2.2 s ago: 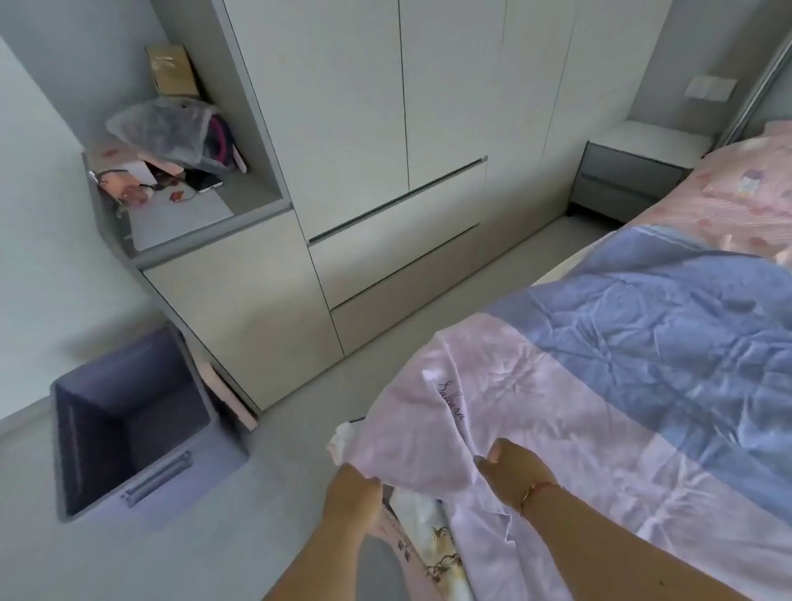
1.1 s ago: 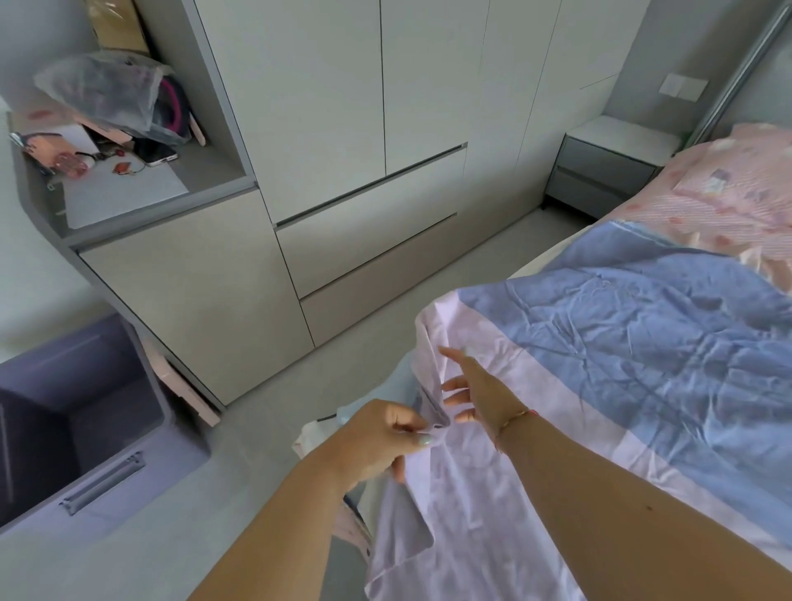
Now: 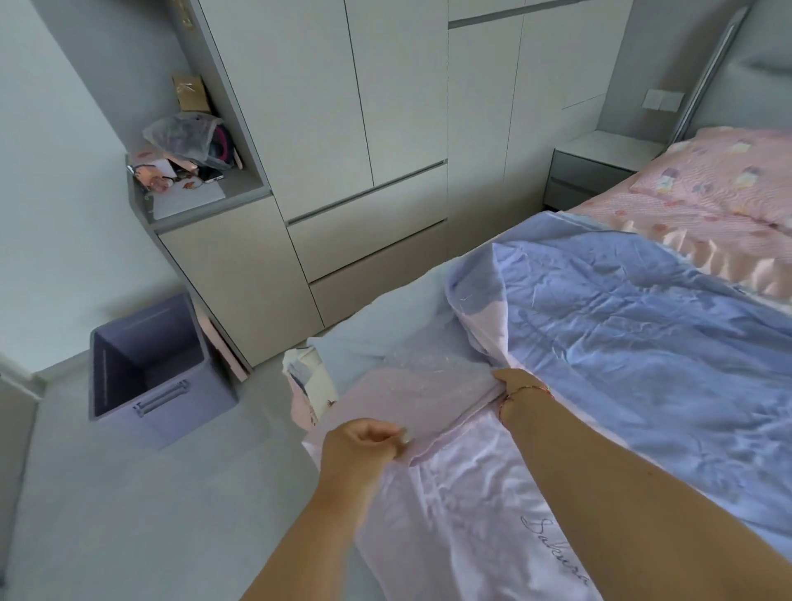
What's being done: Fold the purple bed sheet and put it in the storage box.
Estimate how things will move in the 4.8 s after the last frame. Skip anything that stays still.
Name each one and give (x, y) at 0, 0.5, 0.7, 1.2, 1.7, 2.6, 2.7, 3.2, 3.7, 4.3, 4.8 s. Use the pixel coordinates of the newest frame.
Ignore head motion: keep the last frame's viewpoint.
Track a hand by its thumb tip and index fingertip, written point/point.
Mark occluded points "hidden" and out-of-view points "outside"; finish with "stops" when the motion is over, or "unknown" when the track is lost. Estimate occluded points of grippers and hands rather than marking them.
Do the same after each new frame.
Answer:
purple and pink bed sheet: (582, 372) (720, 492) outside outside hidden hidden hidden hidden hidden hidden outside
left hand: (408, 438)/(403, 444) outside outside outside unknown
right hand: (485, 374)/(486, 378) (655, 489)/(661, 480) outside outside unknown

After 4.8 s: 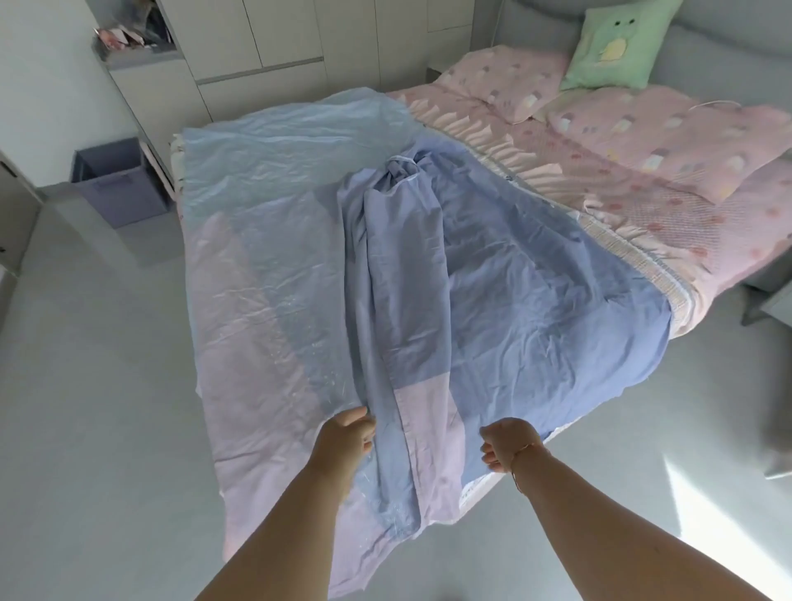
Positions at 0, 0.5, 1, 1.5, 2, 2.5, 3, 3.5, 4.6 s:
purple and pink bed sheet: (408, 322) (408, 322) (408, 322) (412, 300) (421, 297) (399, 313) (400, 311) (410, 305) (424, 303)
left hand: (381, 423)/(375, 411) (407, 336)/(387, 349) (508, 252)/(493, 248) (559, 263)/(545, 261) (558, 259)/(543, 255) (463, 272)/(442, 268) (424, 279)/(418, 282) (483, 260)/(484, 271) (551, 280)/(557, 282)
right hand: (493, 439)/(497, 438) (522, 342)/(526, 346) (565, 270)/(558, 272) (621, 284)/(637, 288) (660, 266)/(675, 275) (486, 255)/(483, 251) (454, 251)/(456, 255) (454, 232)/(486, 258) (551, 235)/(547, 241)

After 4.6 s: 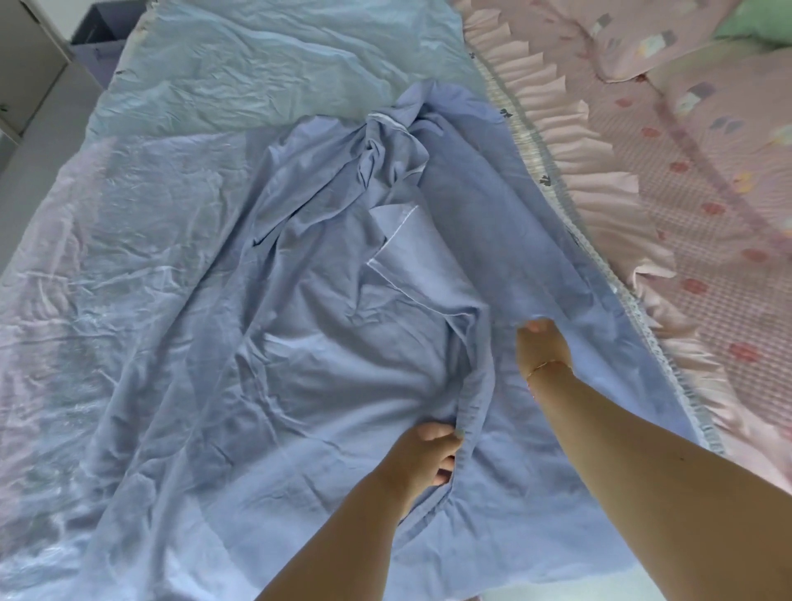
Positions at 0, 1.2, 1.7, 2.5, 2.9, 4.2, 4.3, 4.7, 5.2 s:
purple and pink bed sheet: (328, 347) (360, 324) (378, 376) (393, 421) (412, 377) (135, 402) (105, 414) (61, 386) (80, 372)
left hand: (464, 434)/(472, 444) (516, 435)/(496, 434) (635, 582)/(613, 581) outside (570, 509)/(558, 461) outside outside outside outside
right hand: (525, 333)/(521, 334) (595, 324)/(584, 324) unknown

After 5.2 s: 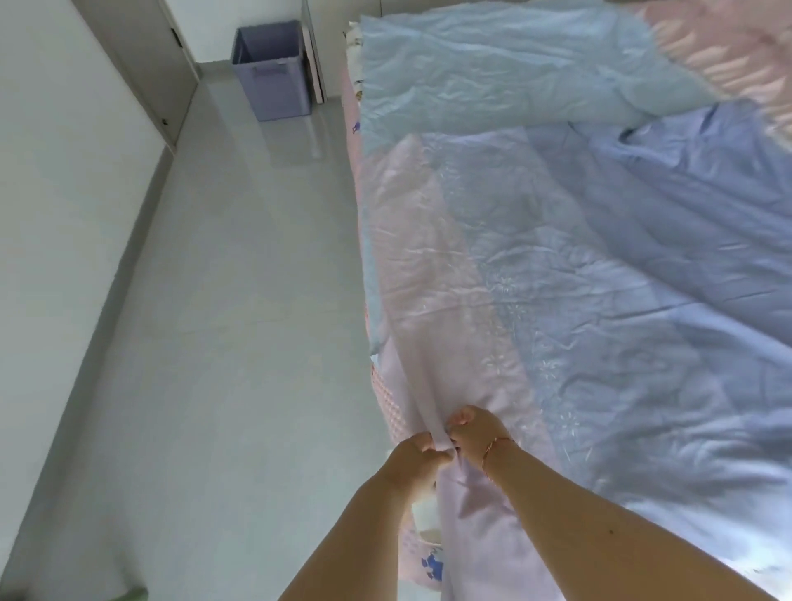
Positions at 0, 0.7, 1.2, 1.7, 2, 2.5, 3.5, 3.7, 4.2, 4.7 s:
purple and pink bed sheet: (588, 322) (587, 348) (579, 356) (593, 370) (601, 372) (635, 411) (674, 430) (691, 405) (654, 325) (623, 262)
left hand: (450, 454)/(451, 451) (464, 568)/(463, 573) (542, 550)/(540, 567) outside/(549, 584) outside outside outside (488, 593)/(474, 561) (482, 378)/(505, 369) (464, 205)/(488, 200)
right hand: (455, 430)/(451, 431) outside outside outside outside outside outside outside (594, 394)/(633, 351) (529, 214)/(547, 184)

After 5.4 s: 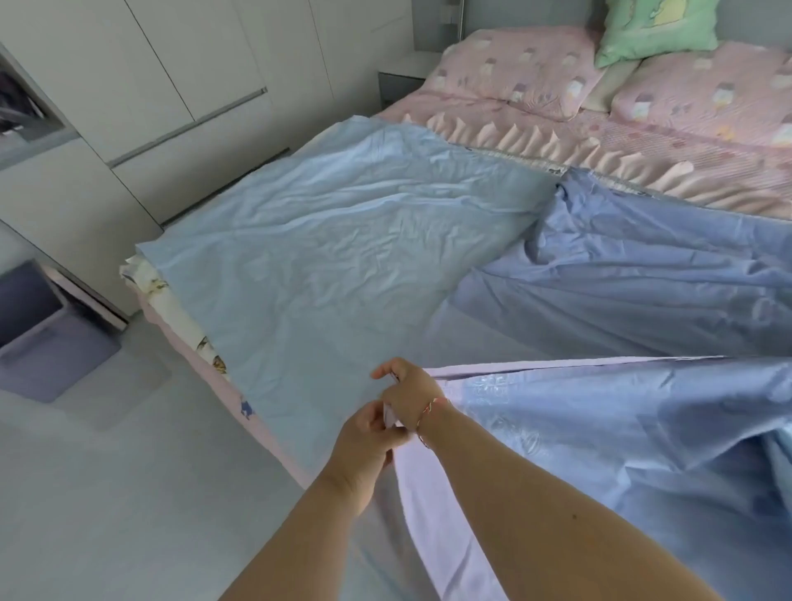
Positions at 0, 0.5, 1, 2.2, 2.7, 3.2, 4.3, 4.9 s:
purple and pink bed sheet: (606, 366) (509, 379) (515, 398) (589, 342) (598, 303) (574, 289) (536, 301) (511, 340)
left hand: (412, 438)/(406, 427) (347, 459)/(351, 453) (359, 432)/(335, 439) (514, 392)/(509, 359) (519, 322)/(534, 307) (496, 314)/(511, 288) (456, 323)/(442, 327) (399, 395)/(383, 381)
right hand: (395, 395)/(373, 377) (349, 427)/(340, 411) (389, 397)/(393, 400) (621, 356)/(653, 360) (574, 312)/(594, 295) (574, 251)/(588, 250) (519, 313)/(519, 312) (472, 388)/(475, 375)

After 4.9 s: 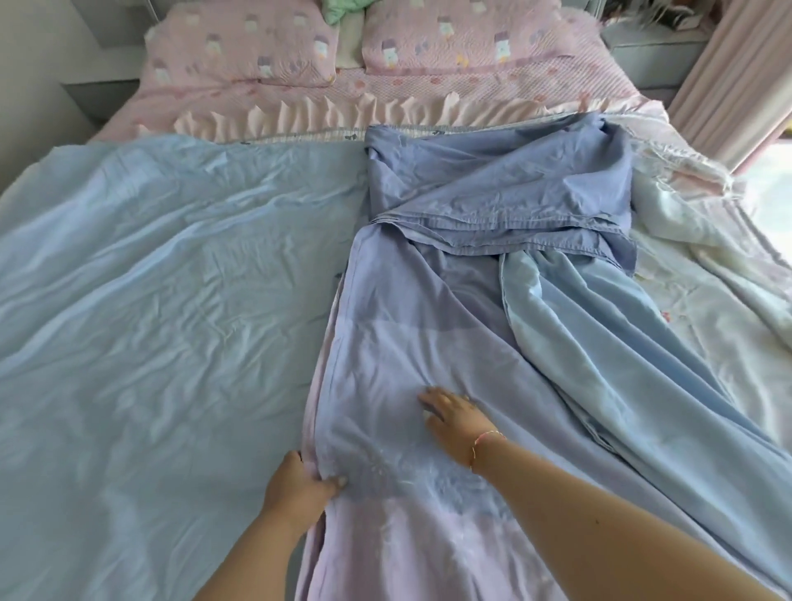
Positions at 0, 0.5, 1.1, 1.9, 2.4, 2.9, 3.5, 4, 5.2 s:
purple and pink bed sheet: (439, 335) (467, 322) (496, 268) (537, 268) (523, 262) (518, 238) (480, 267) (479, 308) (512, 436)
light blue bed sheet: (179, 353) (230, 315) (315, 263) (310, 235) stops
left hand: (355, 481)/(321, 474) (440, 399)/(430, 390) (576, 263)/(538, 286) (589, 275)/(580, 307) (567, 297)/(560, 328) (542, 234)/(514, 239) (459, 319)/(433, 307) (386, 393)/(364, 362) outside
right hand: (428, 411)/(419, 392) (528, 388)/(532, 383) (600, 313)/(607, 325) (700, 234)/(700, 265) unknown

